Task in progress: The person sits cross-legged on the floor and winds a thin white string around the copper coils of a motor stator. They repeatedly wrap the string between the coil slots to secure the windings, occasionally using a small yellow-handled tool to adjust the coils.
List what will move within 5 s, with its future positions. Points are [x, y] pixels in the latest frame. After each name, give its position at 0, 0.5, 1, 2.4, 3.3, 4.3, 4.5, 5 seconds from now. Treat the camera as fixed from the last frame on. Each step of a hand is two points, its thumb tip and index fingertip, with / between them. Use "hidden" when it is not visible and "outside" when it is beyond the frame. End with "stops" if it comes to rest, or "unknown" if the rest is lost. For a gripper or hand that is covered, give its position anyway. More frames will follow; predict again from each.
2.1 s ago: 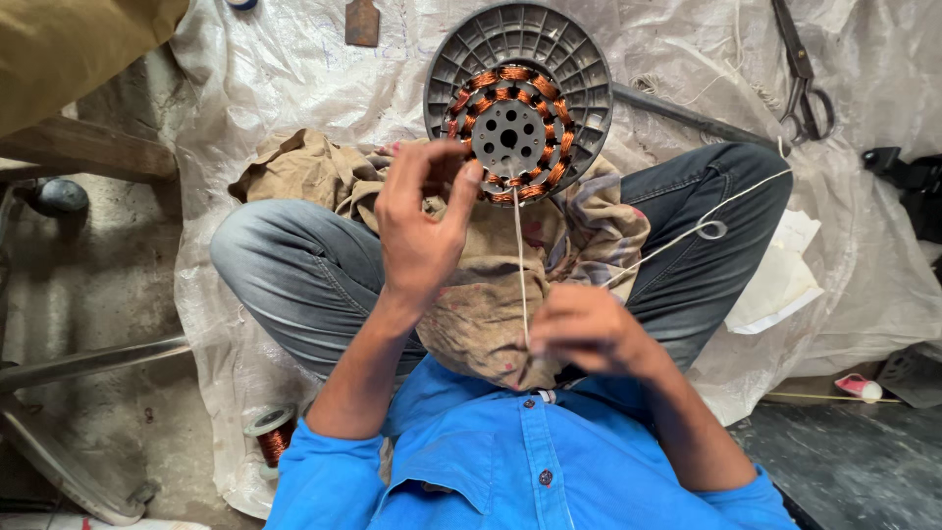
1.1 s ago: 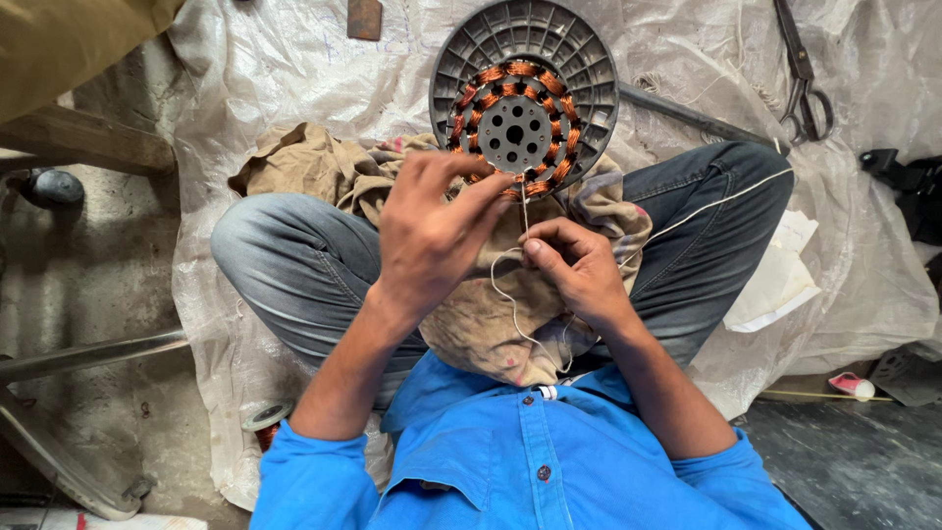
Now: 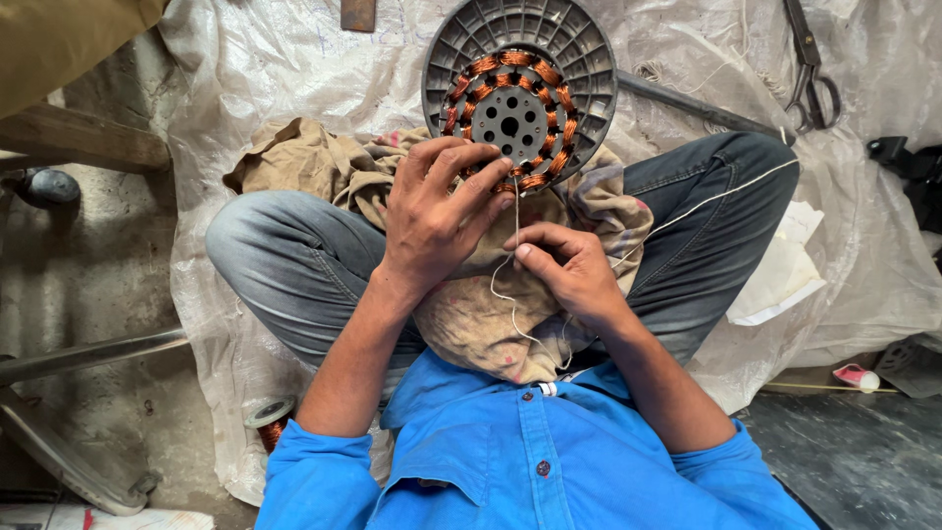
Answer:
thin white string: [515, 306] [515, 306] [518, 249] [541, 274] [654, 254] [601, 229] [572, 262] [564, 268]
left hand: [508, 199]/[505, 164] [507, 200]/[503, 173] [508, 206]/[507, 162] [509, 206]/[512, 176] [574, 282]/[582, 243] [574, 275]/[577, 249] [549, 295]/[549, 292] [559, 326]/[552, 290]
right hand: [521, 253]/[509, 247] [530, 254]/[520, 254] [524, 272]/[507, 266] [558, 312]/[548, 301] [933, 244]/outside [603, 330]/[588, 217] [721, 188]/[705, 144] [759, 135]/[772, 94]

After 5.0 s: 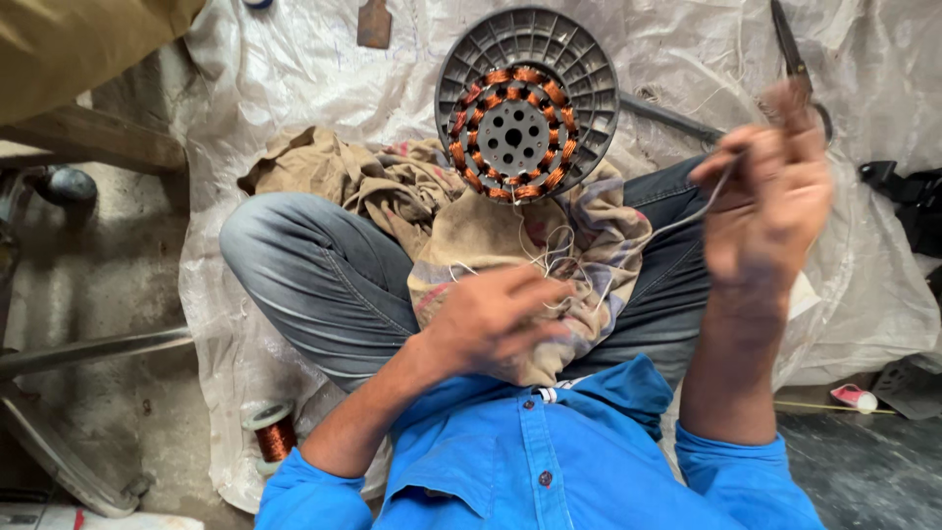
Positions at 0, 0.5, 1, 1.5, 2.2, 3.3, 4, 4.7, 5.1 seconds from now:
thin white string: [567, 268] [557, 269] [547, 272] [554, 264] [554, 262] [554, 267] [471, 256] [602, 180] [529, 253]
left hand: [561, 324]/[555, 289] [534, 231]/[538, 206] [524, 237]/[529, 218] [509, 206]/[503, 190] [508, 202]/[503, 187] [495, 192]/[475, 188] [543, 273]/[549, 259] [480, 229]/[508, 227] [466, 211]/[507, 220]
right hand: [755, 144]/[767, 106] [579, 211]/[588, 194] [545, 231]/[545, 208] [559, 191]/[567, 174] [549, 198]/[561, 181] [535, 137]/[540, 131] [478, 355]/[464, 335] [923, 173]/[885, 172] [611, 224]/[610, 197]

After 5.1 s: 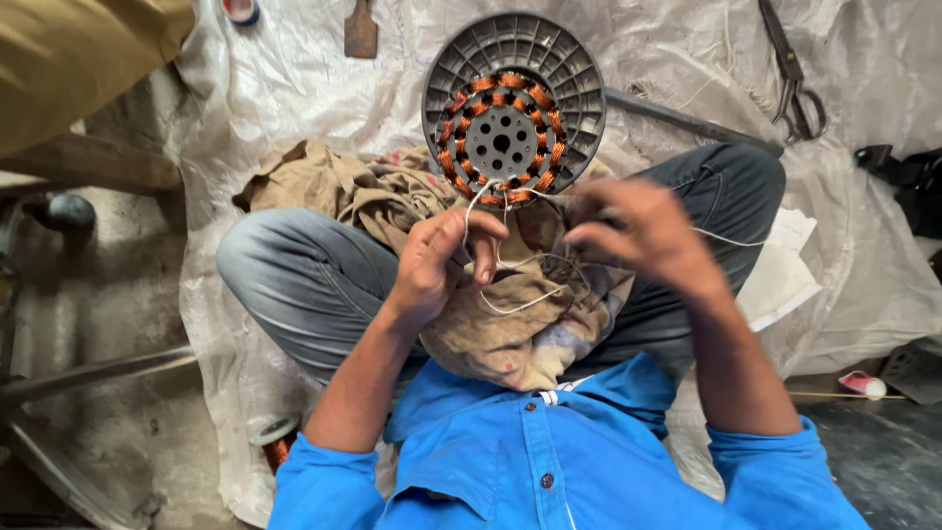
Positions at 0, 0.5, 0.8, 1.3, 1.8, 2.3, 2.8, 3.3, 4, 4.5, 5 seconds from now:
thin white string: [523, 265] [601, 196] [560, 223] [617, 196] [647, 192] [626, 190] [642, 190] [652, 187] [644, 176] [630, 234] [628, 238]
left hand: [457, 227]/[498, 233] [471, 263]/[502, 248] [477, 271]/[507, 257] [479, 222]/[495, 209] [489, 182]/[504, 168] [491, 214]/[488, 178] [487, 212]/[489, 183] [485, 217]/[500, 179] [485, 218]/[495, 178] [482, 220]/[495, 182] [478, 207]/[494, 184]
right hand: [604, 231]/[601, 204] [827, 148]/[858, 130] [620, 239]/[619, 224] [718, 178]/[724, 171] [509, 231]/[499, 215] [508, 220]/[514, 212] [497, 160]/[507, 155] [523, 158]/[539, 137] [737, 180]/[782, 152] [527, 274]/[519, 254] [509, 278]/[497, 259]

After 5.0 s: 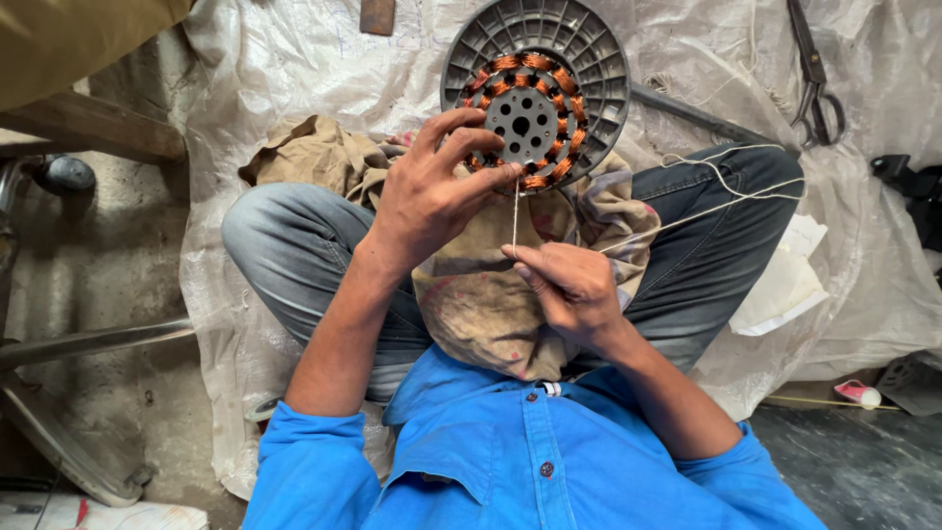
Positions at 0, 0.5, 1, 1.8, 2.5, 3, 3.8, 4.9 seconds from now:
thin white string: [648, 233] [672, 235] [675, 251] [594, 191] [490, 251] [533, 272] [507, 302] [505, 301]
left hand: [495, 192]/[515, 169] [515, 223]/[537, 195] [547, 281]/[535, 272] [355, 229]/[339, 215] [478, 291]/[470, 291] [529, 331]/[506, 332] [539, 231]/[535, 205] [527, 212]/[507, 216]
right hand: [523, 266]/[512, 247] [562, 290]/[557, 273] [855, 196]/[859, 187] outside/[914, 132] [812, 176]/[784, 175] [642, 237]/[633, 222] [567, 212]/[566, 199] [561, 130]/[570, 129]

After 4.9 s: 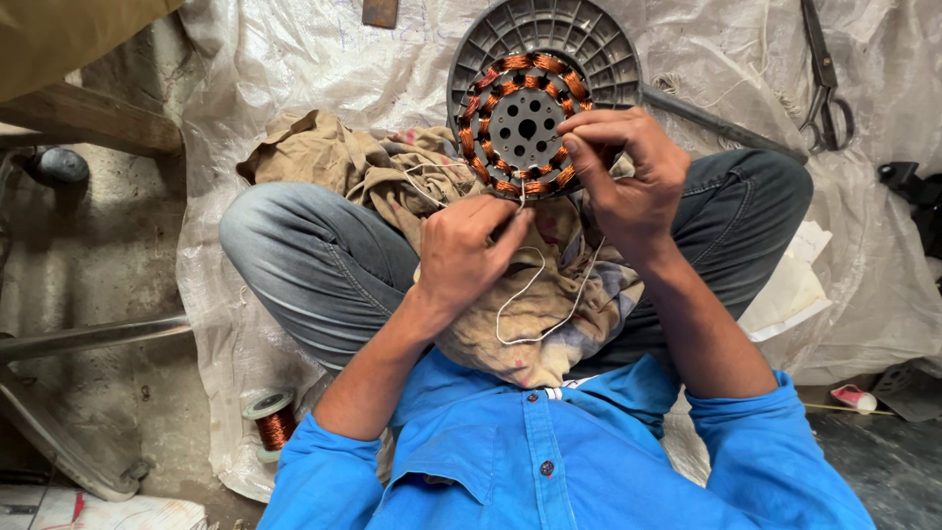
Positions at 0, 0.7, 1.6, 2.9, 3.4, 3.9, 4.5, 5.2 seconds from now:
thin white string: [508, 309] [510, 311] [508, 311] [582, 189] [515, 202] [637, 185] [603, 301] [562, 301]
left hand: [531, 219]/[510, 222] [496, 202]/[475, 224] [486, 190]/[482, 173] [527, 261]/[551, 256] [508, 224]/[530, 223] [522, 240]/[536, 228] [491, 196]/[483, 185] [564, 330]/[550, 320]
right hand: [568, 137]/[578, 137] [559, 133]/[563, 131] [551, 116]/[561, 119] [735, 242]/[729, 204] [604, 230]/[625, 175] [854, 138]/[892, 115] [711, 437]/[690, 429] [537, 228]/[518, 224]

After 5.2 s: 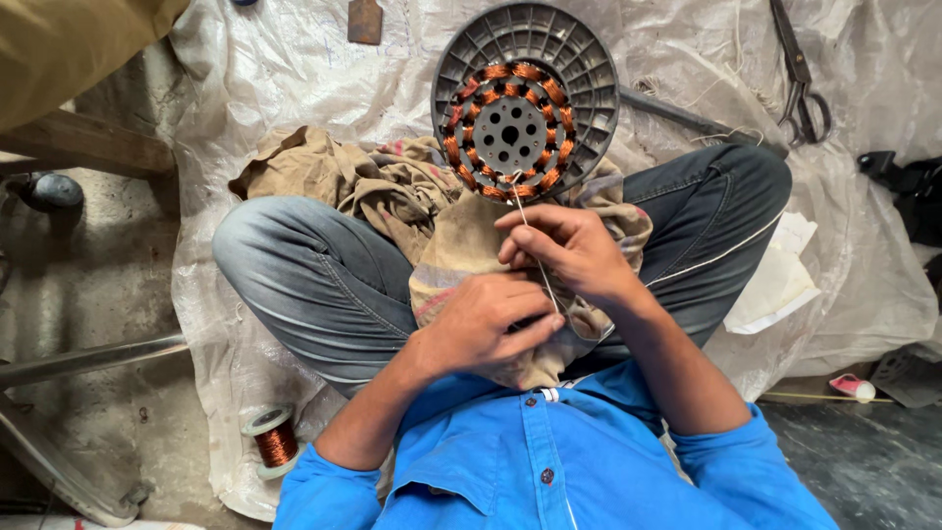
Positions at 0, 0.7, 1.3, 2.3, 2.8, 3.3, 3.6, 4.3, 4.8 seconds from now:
thin white string: [553, 300] [544, 307] [543, 309] [539, 307] [525, 306] stops
left hand: [556, 328]/[542, 319] [514, 179]/[505, 164] [516, 176]/[505, 166] [513, 162]/[502, 158] [495, 168]/[488, 161] [496, 187]/[493, 171] [500, 188]/[503, 167] [500, 195]/[506, 167] [499, 196]/[502, 176]
right hand: [527, 230]/[508, 227] [508, 233]/[498, 241] [506, 236]/[499, 246] [510, 230]/[501, 231] [492, 253]/[482, 241] [494, 251]/[484, 241] [496, 243]/[488, 233] [494, 254]/[482, 242] [493, 258]/[483, 244]

